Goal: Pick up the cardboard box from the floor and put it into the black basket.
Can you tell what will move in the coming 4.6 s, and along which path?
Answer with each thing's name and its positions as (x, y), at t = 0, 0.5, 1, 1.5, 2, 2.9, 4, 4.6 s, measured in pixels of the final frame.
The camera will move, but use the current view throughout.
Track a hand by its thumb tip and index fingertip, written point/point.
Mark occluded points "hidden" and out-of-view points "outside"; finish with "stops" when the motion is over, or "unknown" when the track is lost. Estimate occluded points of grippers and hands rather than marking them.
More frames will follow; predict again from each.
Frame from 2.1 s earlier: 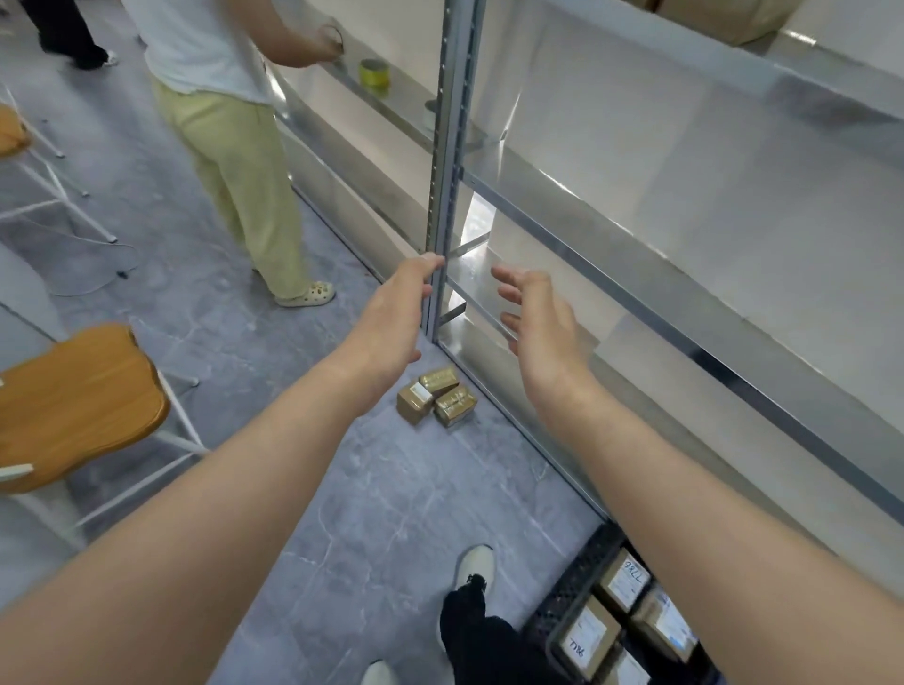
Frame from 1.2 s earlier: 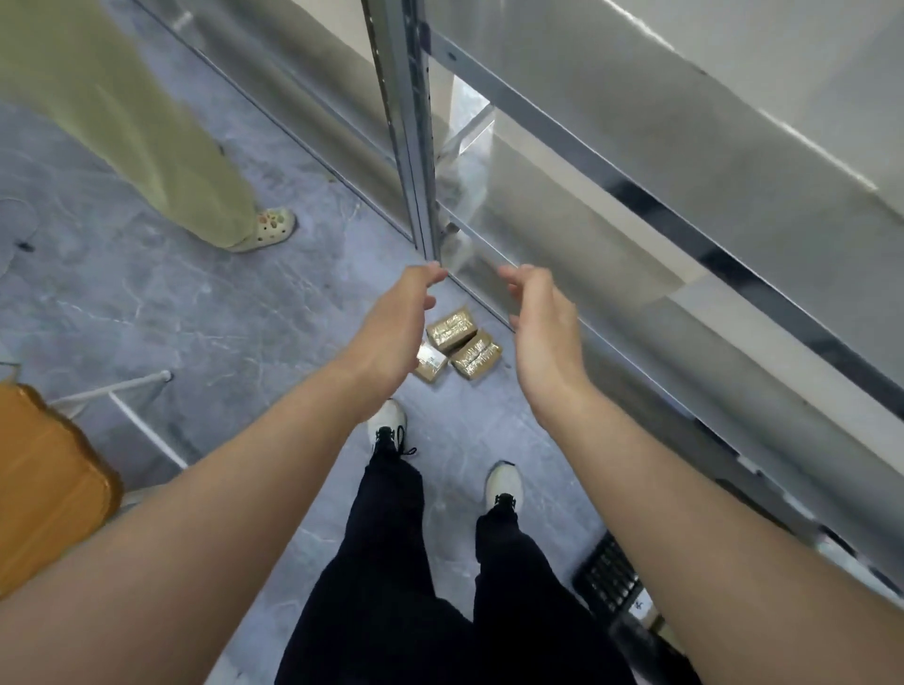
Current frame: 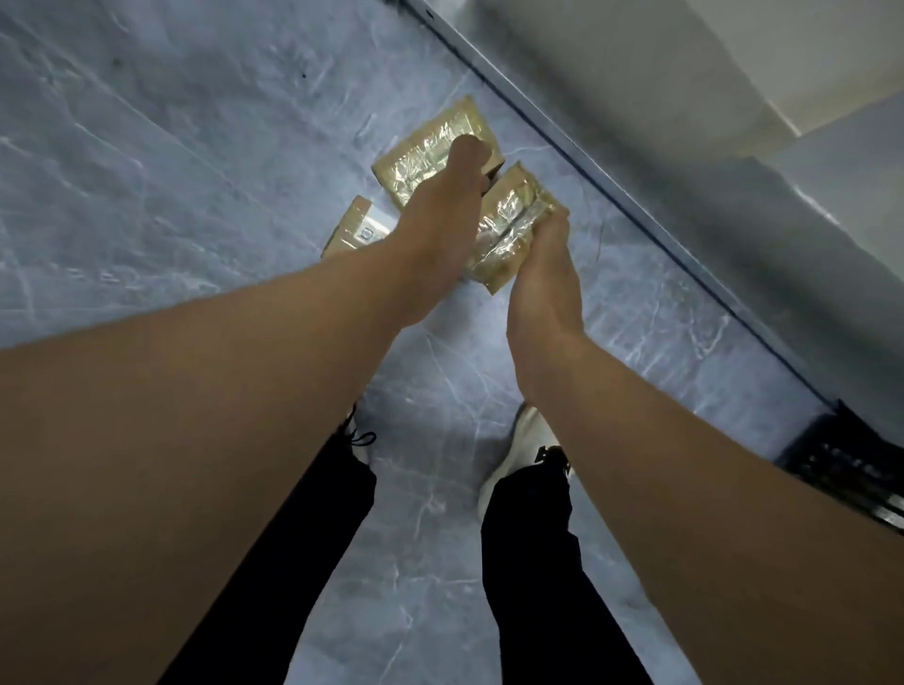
taped cardboard box marked 7786: (511, 226) (517, 227) (542, 266) (554, 228) (592, 198) hidden hidden hidden
left hand: (484, 150)/(507, 189) (489, 165)/(506, 196) (506, 191)/(531, 234) (492, 174)/(534, 245) outside unknown
right hand: (546, 211)/(500, 228) (553, 203)/(525, 225) (606, 277)/(558, 275) (667, 275)/(619, 287) (757, 261)/(816, 207) unknown

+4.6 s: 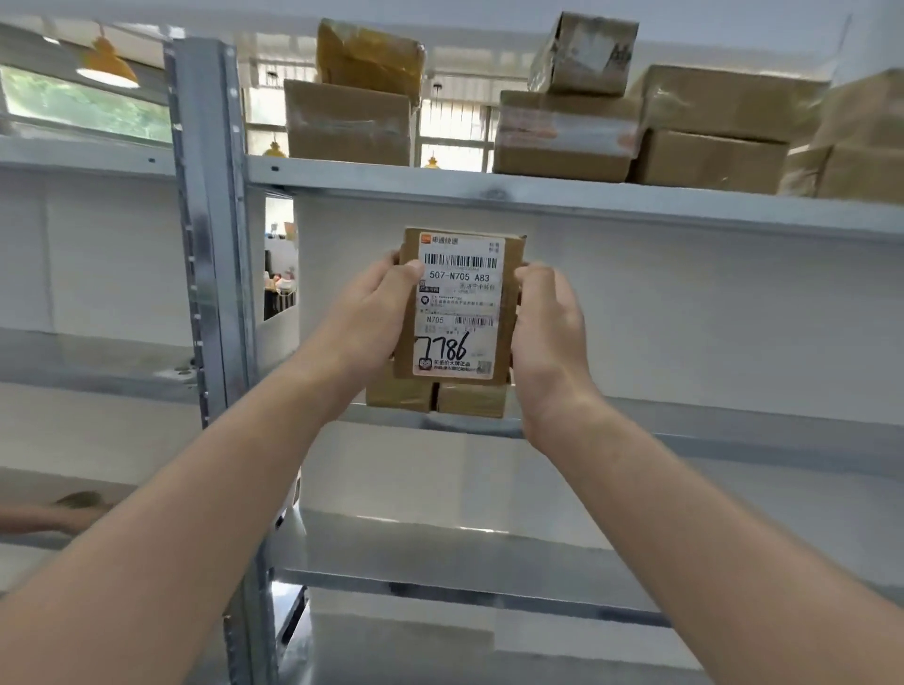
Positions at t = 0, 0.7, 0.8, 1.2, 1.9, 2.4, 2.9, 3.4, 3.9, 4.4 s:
taped cardboard box marked 7786: (459, 306) (670, 288) (779, 299) outside outside outside outside outside outside outside
left hand: (409, 257)/(439, 265) (618, 224)/(668, 230) (709, 228)/(775, 229) outside outside outside outside outside outside outside
right hand: (529, 275)/(500, 287) (793, 241)/(748, 258) outside/(867, 271) unknown

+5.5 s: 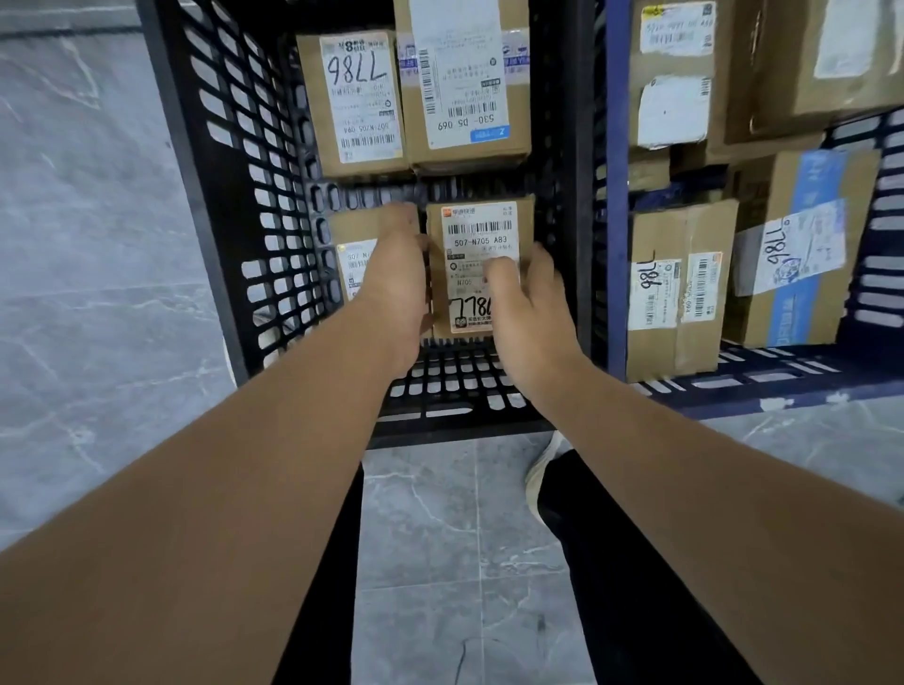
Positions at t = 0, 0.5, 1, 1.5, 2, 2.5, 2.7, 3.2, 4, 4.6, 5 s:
left hand: (409, 209)/(466, 243) (418, 216)/(462, 244) (434, 186)/(487, 218) outside unknown
right hand: (490, 248)/(507, 234) (475, 253)/(533, 231) (517, 192)/(511, 206) outside/(595, 15) unknown

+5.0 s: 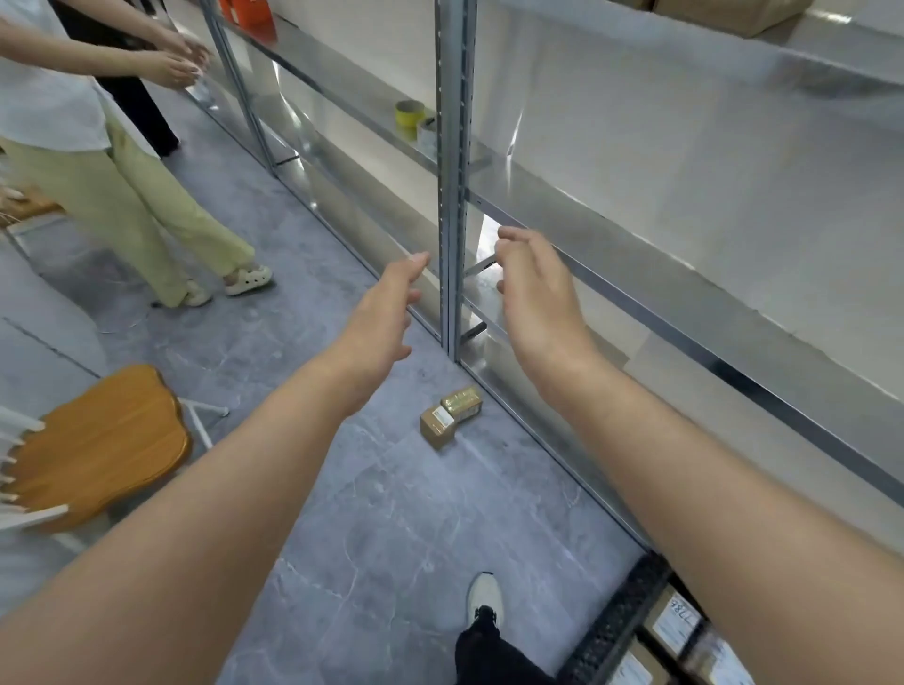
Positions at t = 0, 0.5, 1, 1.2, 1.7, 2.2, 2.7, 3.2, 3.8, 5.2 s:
cardboard box marked 3644: (438, 425) (438, 425) (438, 425) (438, 425) (438, 425) (438, 425) (439, 434) (441, 396) (445, 283) outside
left hand: (422, 253)/(427, 255) (397, 190)/(407, 205) (384, 193)/(401, 213) (401, 228)/(416, 239) (431, 334)/(438, 342) (435, 383)/(440, 391) (434, 393)/(436, 404) (428, 360)/(432, 373) (426, 242)/(439, 262) outside
right hand: (507, 241)/(490, 231) (446, 181)/(431, 196) (422, 199)/(407, 209) (434, 237)/(423, 252) (462, 353)/(447, 361) (459, 399)/(449, 406) (461, 412)/(442, 420) (461, 389)/(441, 388) (465, 265)/(452, 261) outside

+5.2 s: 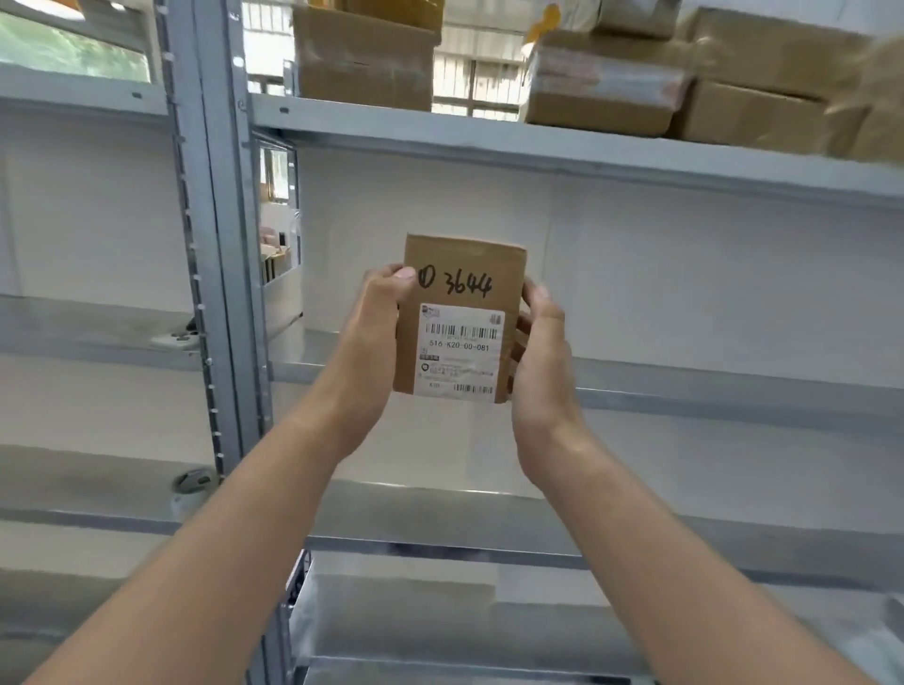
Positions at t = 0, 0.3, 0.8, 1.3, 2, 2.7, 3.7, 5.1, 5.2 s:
cardboard box marked 3644: (459, 319) (621, 285) (806, 235) outside outside outside outside outside outside
left hand: (401, 265)/(441, 272) (557, 214)/(661, 237) (731, 149)/(866, 156) outside outside outside outside outside outside
right hand: (538, 293)/(477, 293) (683, 261)/(624, 261) outside/(811, 218) outside outside outside outside outside outside

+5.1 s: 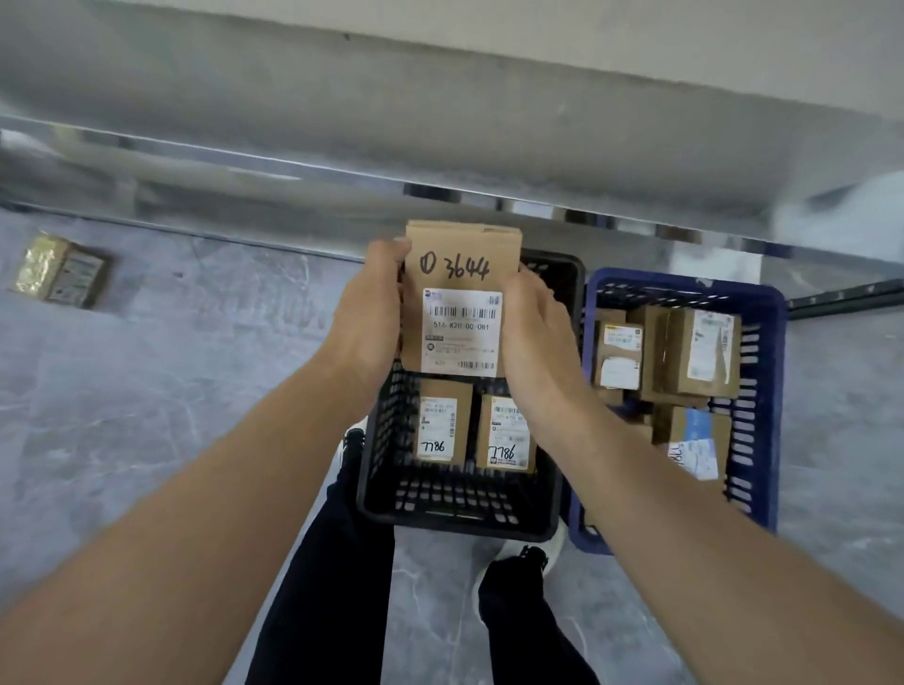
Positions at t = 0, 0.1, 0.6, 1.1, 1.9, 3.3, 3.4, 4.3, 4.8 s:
cardboard box marked 3644: (460, 299) (456, 304) (442, 311) (450, 323) (451, 333) (451, 333) (451, 333) hidden hidden
left hand: (398, 247)/(449, 278) (403, 262)/(446, 284) (412, 283)/(438, 303) (423, 304)/(449, 318) (436, 306)/(458, 322) unknown
right hand: (511, 277)/(474, 283) (504, 291)/(472, 294) (464, 306)/(452, 316) (454, 322)/(451, 329) (471, 316)/(456, 324) unknown

